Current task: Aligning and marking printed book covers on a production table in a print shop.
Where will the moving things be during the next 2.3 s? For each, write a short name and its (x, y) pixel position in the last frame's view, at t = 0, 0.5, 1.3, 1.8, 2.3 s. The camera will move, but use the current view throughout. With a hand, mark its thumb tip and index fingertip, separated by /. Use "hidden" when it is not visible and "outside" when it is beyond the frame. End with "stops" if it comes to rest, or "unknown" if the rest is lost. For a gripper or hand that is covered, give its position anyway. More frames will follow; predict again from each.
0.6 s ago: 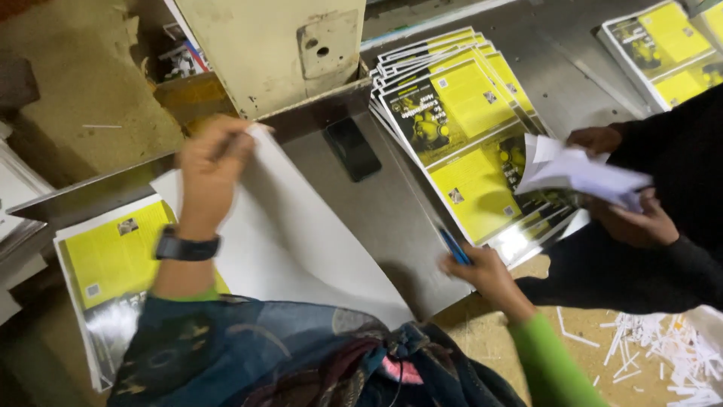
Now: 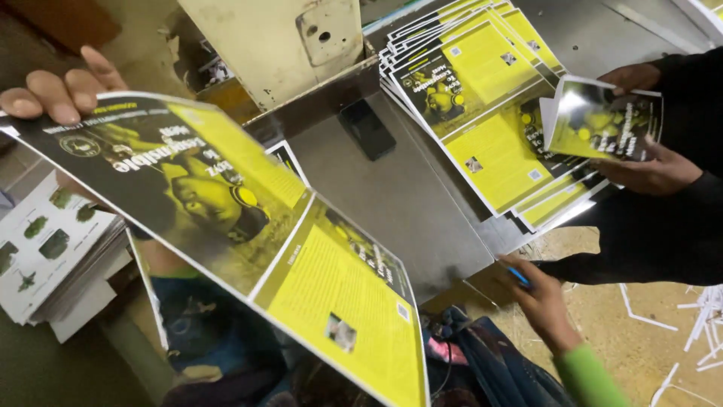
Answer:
yellow and black printed cover sheet: (277, 237) (279, 222) (364, 158) (347, 157) (313, 231)
blue pen: (516, 275) (398, 199) (453, 191) (447, 188) (422, 199)
left hand: (44, 138)/(41, 120) (115, 127)/(137, 91) (271, 254)/(282, 236) (279, 255)/(276, 237) (213, 296)/(209, 278)
right hand: (505, 284)/(500, 255) (377, 227)/(379, 210) (425, 199)/(432, 188) (422, 197)/(430, 190) (401, 208)/(412, 212)

